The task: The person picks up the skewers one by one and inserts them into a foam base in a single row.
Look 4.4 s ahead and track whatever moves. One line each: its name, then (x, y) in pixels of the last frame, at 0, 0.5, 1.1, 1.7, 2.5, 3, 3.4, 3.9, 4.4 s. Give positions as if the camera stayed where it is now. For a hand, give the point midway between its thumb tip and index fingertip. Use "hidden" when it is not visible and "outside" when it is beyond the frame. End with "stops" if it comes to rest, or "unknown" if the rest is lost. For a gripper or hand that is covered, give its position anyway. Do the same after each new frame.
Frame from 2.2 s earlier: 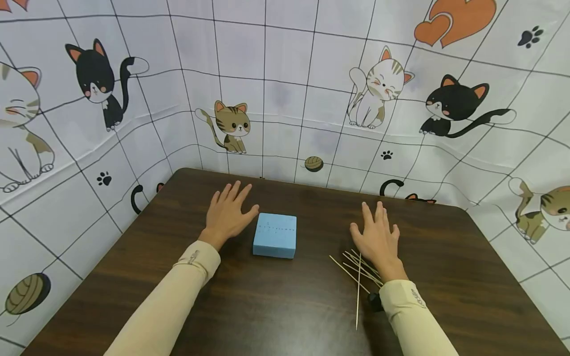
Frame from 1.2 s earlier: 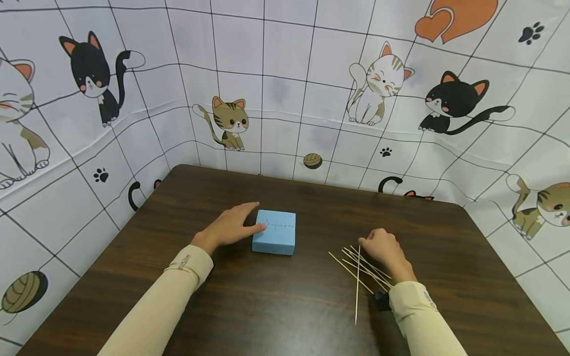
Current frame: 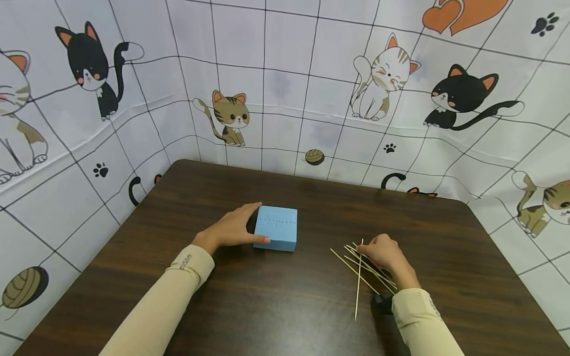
thin bamboo skewer: (359, 279) (359, 280) (351, 259) (312, 209) (277, 178) (269, 180) (266, 182) (265, 189) (264, 190)
right hand: (360, 252) (360, 252) (350, 228) (316, 186) (280, 162) (266, 169) (264, 169) (263, 177) (261, 182)

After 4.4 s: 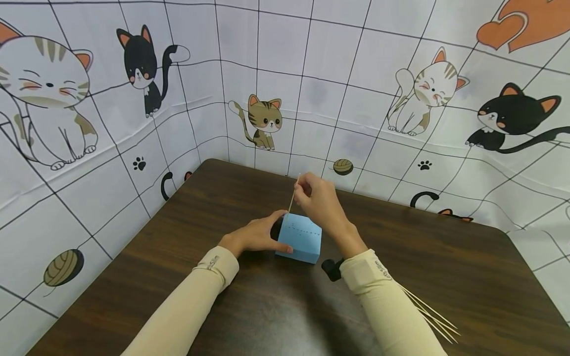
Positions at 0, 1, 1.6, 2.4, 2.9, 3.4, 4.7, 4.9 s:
thin bamboo skewer: hidden hidden hidden (407, 295) (408, 297) (415, 289) (327, 192) (315, 192)
right hand: (292, 189) (355, 220) (392, 270) (393, 287) (392, 288) (397, 273) (327, 191) (315, 188)

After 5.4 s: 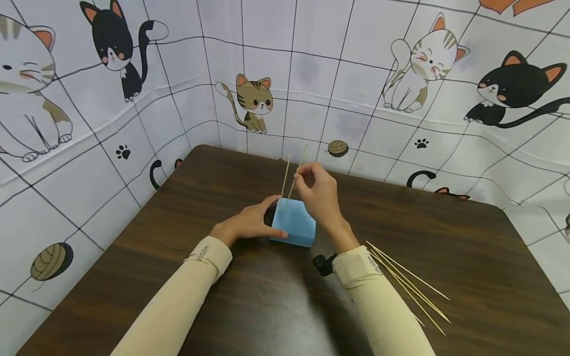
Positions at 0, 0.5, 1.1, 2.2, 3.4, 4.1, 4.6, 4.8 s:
thin bamboo skewer: hidden hidden hidden hidden (405, 281) (411, 277) (395, 245) (380, 226)
right hand: (293, 175) (290, 178) (287, 184) (355, 216) (387, 270) (392, 263) (386, 230) (374, 215)

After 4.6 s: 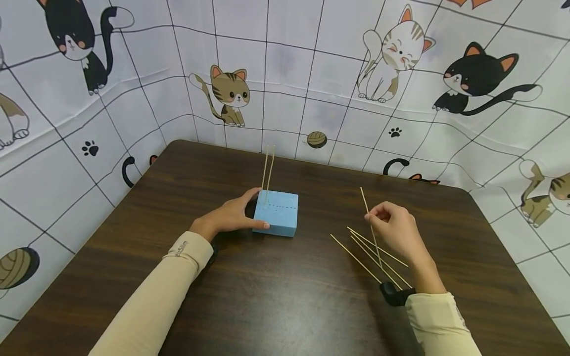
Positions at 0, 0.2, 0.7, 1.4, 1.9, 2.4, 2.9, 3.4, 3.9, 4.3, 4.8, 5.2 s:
thin bamboo skewer: (372, 230) (358, 214) (327, 187) (290, 169) (281, 170) (279, 170) (277, 172) stops
right hand: (364, 217) (352, 204) (324, 180) (287, 167) (276, 166) (276, 168) (273, 173) (273, 174) (279, 178) (319, 195) (363, 229) (379, 248)

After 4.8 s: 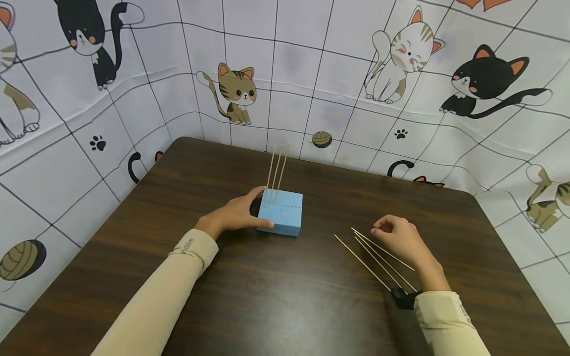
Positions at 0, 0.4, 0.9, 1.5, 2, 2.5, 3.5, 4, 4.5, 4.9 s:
thin bamboo skewer: (387, 250) (387, 250) (389, 253) (389, 254) (394, 235) (370, 203) (299, 171) (290, 171) stops
right hand: (368, 230) (383, 249) (383, 253) (384, 255) (386, 229) (365, 201) (294, 174) (284, 175) (282, 179) (281, 180)

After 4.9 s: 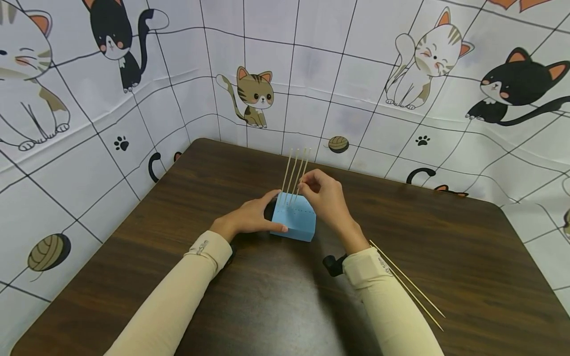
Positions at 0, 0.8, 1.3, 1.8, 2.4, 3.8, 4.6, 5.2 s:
right hand: (297, 184) (303, 184) (333, 197) (369, 225) (387, 258) (386, 267) (387, 269) (391, 264)

